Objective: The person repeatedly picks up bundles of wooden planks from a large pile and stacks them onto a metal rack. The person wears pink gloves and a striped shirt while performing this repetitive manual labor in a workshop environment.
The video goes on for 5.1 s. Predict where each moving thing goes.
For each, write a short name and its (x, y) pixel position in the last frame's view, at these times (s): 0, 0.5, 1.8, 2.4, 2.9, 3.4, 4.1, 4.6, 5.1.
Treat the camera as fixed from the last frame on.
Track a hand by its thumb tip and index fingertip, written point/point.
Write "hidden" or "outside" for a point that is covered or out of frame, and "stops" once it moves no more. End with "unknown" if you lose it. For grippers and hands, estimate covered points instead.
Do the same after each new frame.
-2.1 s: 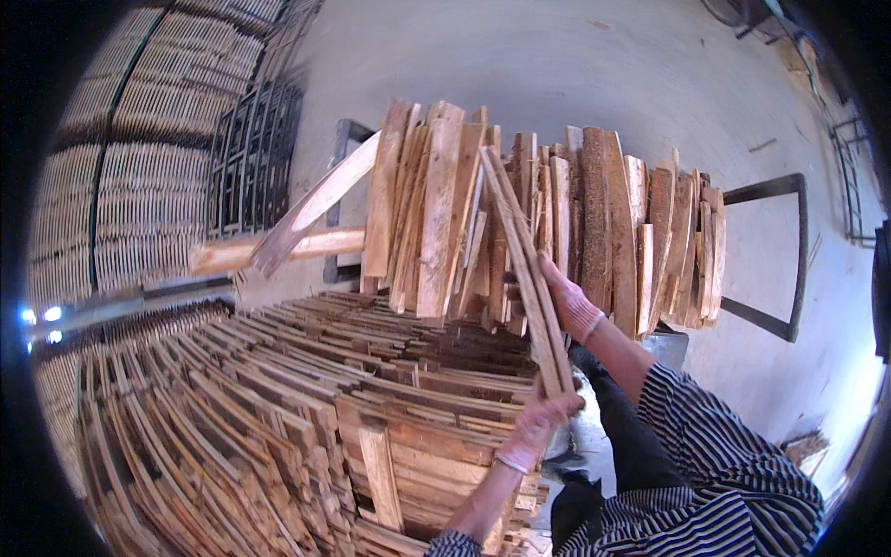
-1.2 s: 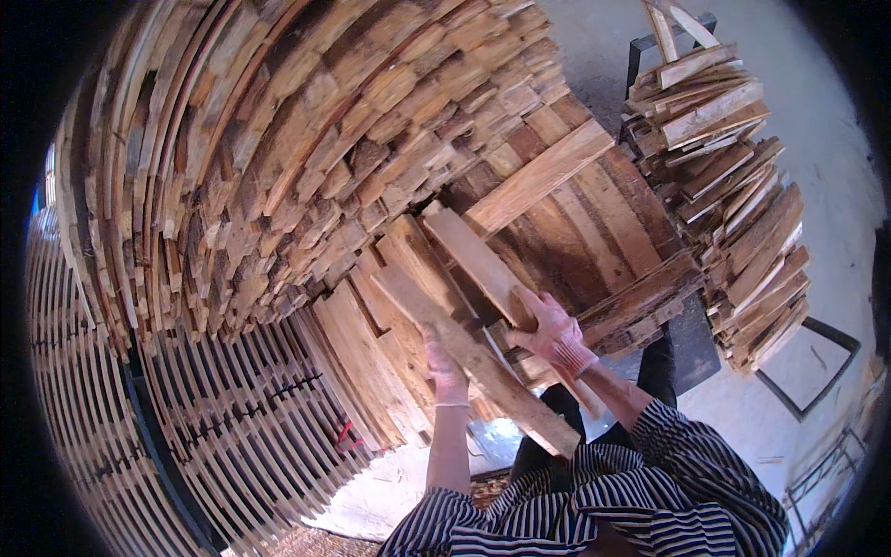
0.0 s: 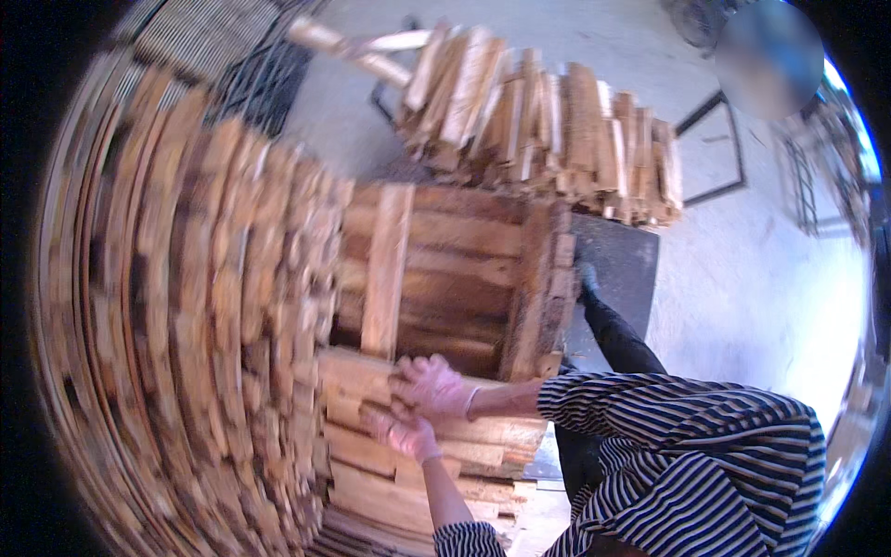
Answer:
bundle of wooden planks: (418, 386) (444, 357) hidden hidden hidden hidden hidden hidden hidden
bundle of wooden planks: (466, 86) (466, 86) (466, 86) (465, 76) (537, 106) (540, 109) (395, 282) (371, 400) (458, 444)
left hand: (398, 404)/(365, 406) (457, 198)/(431, 192) (516, 115)/(478, 116) (467, 112)/(437, 105) (539, 109)/(522, 125) (556, 126)/(544, 140) (429, 316)/(418, 275) (417, 426)/(411, 377) (438, 460)/(439, 433)
right hand: (411, 409)/(398, 385) (583, 270)/(582, 244) (564, 99)/(566, 112) (580, 149)/(584, 145) (548, 139)/(553, 138) (611, 179)/(601, 133) (466, 311)/(419, 234) (476, 422)/(399, 342) (439, 366)/(420, 337)

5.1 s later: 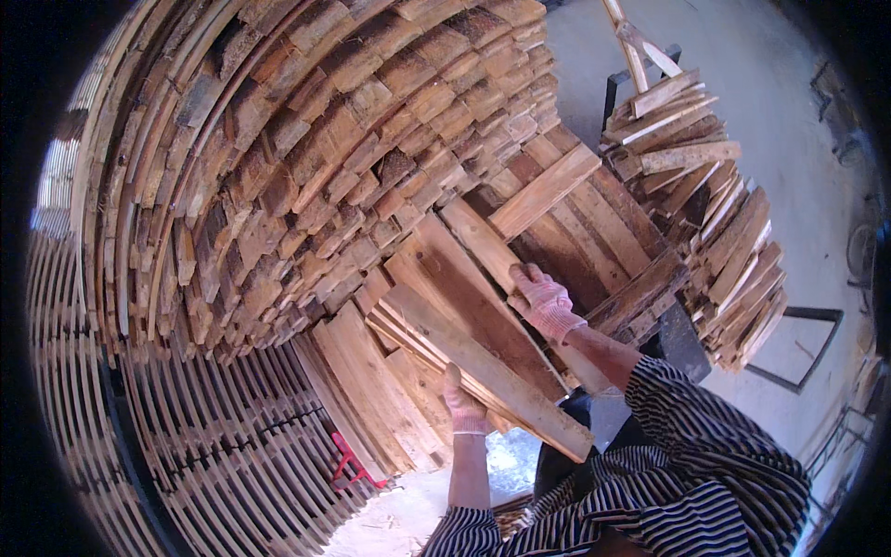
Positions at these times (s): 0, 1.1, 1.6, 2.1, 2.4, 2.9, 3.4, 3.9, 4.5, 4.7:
bundle of wooden planks: (473, 369) (500, 308) (499, 327) (542, 264) (540, 274) (595, 280) hidden hidden hidden hidden
bundle of pale wooden planks: (654, 53) (654, 53) (654, 53) (654, 53) (654, 53) (654, 53) (660, 60) (699, 173) (693, 207) (701, 201)
left hand: (445, 368)/(462, 350) (467, 311)/(500, 299) (455, 306)/(492, 296) (500, 292)/(470, 270) (494, 282)/(464, 268) (663, 102)/(630, 75) (639, 40)/(610, 31) (709, 218)/(713, 192) (694, 177)/(696, 192) (704, 168)/(707, 187)
right hand: (512, 301)/(517, 268) (513, 355)/(517, 306) (504, 317)/(510, 275) (535, 283)/(531, 260) (526, 296)/(528, 260) (708, 302)/(713, 283) (738, 288)/(739, 281) (705, 188)/(692, 194) (719, 266)/(729, 247) (715, 252)/(735, 222)

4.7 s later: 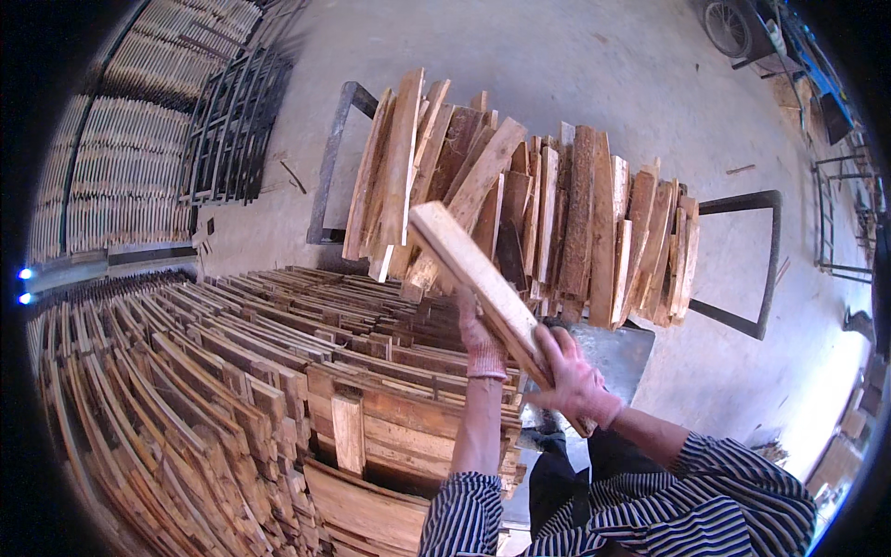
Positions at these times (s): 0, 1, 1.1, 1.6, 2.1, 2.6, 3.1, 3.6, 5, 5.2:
bundle of pale wooden planks: (494, 299) (587, 266) (577, 259) (510, 268) (354, 413) (308, 498) (414, 524) (410, 535) (406, 474) (406, 474)
left hand: (458, 295)/(489, 279) (449, 264)/(411, 245) (455, 261)/(416, 242) (559, 356)/(526, 341) (378, 469)/(350, 429) (358, 506)/(344, 484) (401, 539)/(404, 511) (379, 534)/(394, 503) (381, 436)/(343, 420) (432, 306)/(377, 281)
right hand: (532, 393)/(544, 322) (586, 314)/(599, 282) (584, 312)/(597, 274) (529, 319)/(533, 277) (483, 513)/(444, 415) (398, 523)/(345, 473) (421, 494)/(396, 459) outside/(403, 529) (411, 483)/(395, 452) (491, 451)/(484, 419)

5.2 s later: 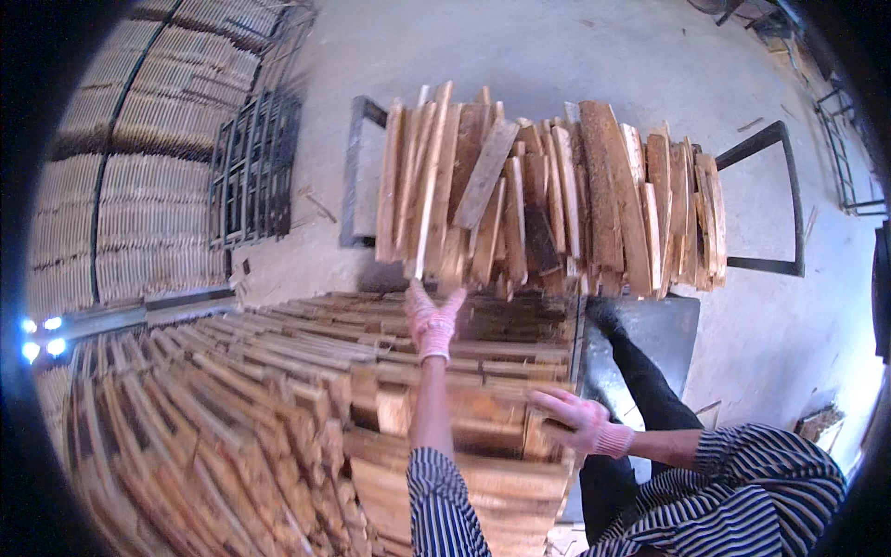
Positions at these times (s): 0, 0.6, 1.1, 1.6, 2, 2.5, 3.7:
bundle of wooden planks: (433, 181) (433, 173) (554, 243) (469, 447) (465, 497) (443, 443) hidden
bundle of thin wooden planks: (393, 178) (393, 178) (393, 178) (393, 178) (393, 178) (393, 178) (400, 162)
left hand: (468, 290)/(412, 276) (442, 264)/(411, 243) (608, 350)/(590, 317) (461, 449)/(484, 413) (442, 524)/(457, 488) outside/(434, 550) (408, 236)/(385, 237)
right hand: (545, 430)/(534, 396) (606, 299)/(603, 274) (560, 213)/(537, 237) (560, 492)/(525, 436) (461, 455)/(440, 433) (455, 450)/(441, 434) (584, 354)/(579, 335)

